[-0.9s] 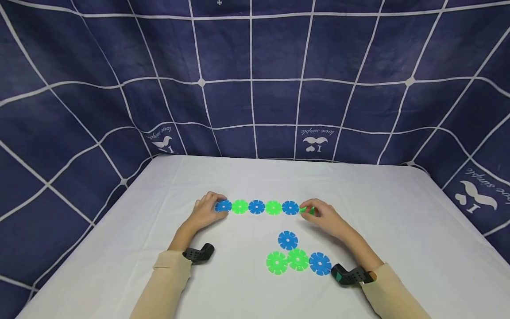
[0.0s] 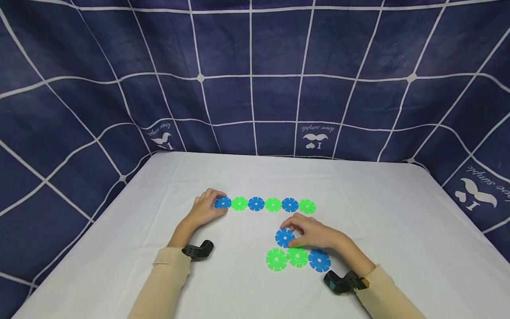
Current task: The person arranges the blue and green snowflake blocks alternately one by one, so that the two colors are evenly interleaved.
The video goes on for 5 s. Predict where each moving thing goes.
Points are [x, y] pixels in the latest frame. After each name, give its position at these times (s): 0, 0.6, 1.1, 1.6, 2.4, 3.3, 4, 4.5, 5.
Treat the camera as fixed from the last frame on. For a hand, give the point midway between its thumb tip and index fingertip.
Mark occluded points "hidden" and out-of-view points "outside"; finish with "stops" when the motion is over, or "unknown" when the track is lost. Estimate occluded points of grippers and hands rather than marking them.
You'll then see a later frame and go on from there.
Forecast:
blue snowflake block: [285, 237] [288, 235] [294, 229] [313, 215] [326, 207] stops
right hand: [283, 241] [284, 237] [290, 228] [310, 211] [326, 205] [324, 208] [323, 207] [318, 201] [298, 239]

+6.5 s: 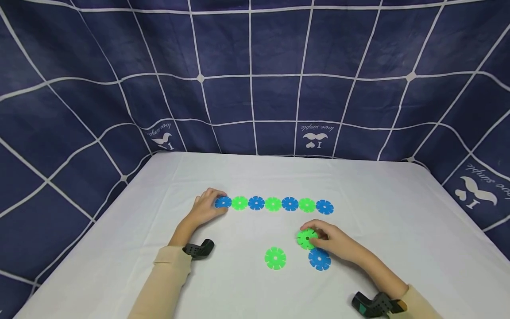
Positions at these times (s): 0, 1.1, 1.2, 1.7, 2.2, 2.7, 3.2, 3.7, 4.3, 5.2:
green snowflake block: [307, 238] [347, 206] [348, 206] [345, 207] stops
blue snowflake block: [320, 259] [320, 259] [320, 259] [320, 259] [320, 259] [320, 259] [320, 259] [319, 258] [313, 250] [318, 232]
right hand: [303, 238] [349, 207] [350, 208] [347, 212] [345, 214] [345, 211] [321, 226] [311, 263] [305, 257] [310, 229]

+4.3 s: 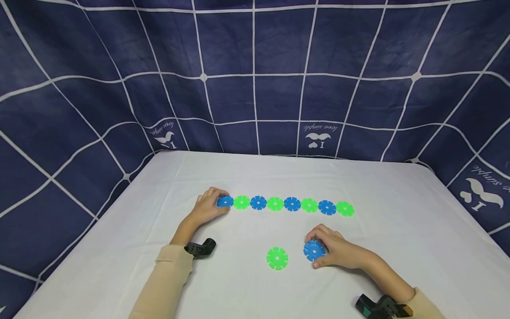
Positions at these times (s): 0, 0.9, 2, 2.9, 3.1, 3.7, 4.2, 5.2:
blue snowflake block: [315, 251] [320, 232] [361, 204] [364, 206] [364, 207] stops
right hand: [307, 257] [312, 230] [360, 201] [368, 205] [365, 208] [364, 209] [356, 201] [288, 243]

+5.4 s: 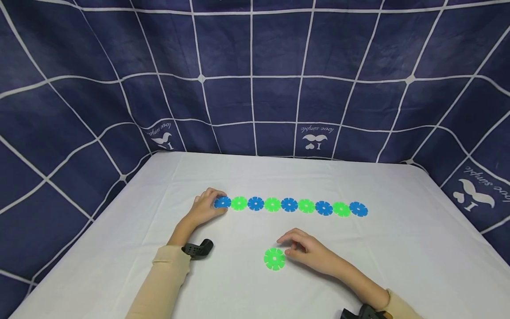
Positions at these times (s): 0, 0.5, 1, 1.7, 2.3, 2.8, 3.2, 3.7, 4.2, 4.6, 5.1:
green snowflake block: [274, 259] [274, 258] [276, 261] [282, 259] [294, 247] [309, 233] [328, 217] [357, 201] [377, 203] [378, 205] [377, 207]
right hand: [279, 251] [274, 259] [273, 264] [279, 261] [290, 246] [306, 231] [326, 215] [358, 201] [381, 200] [381, 205] [379, 209]

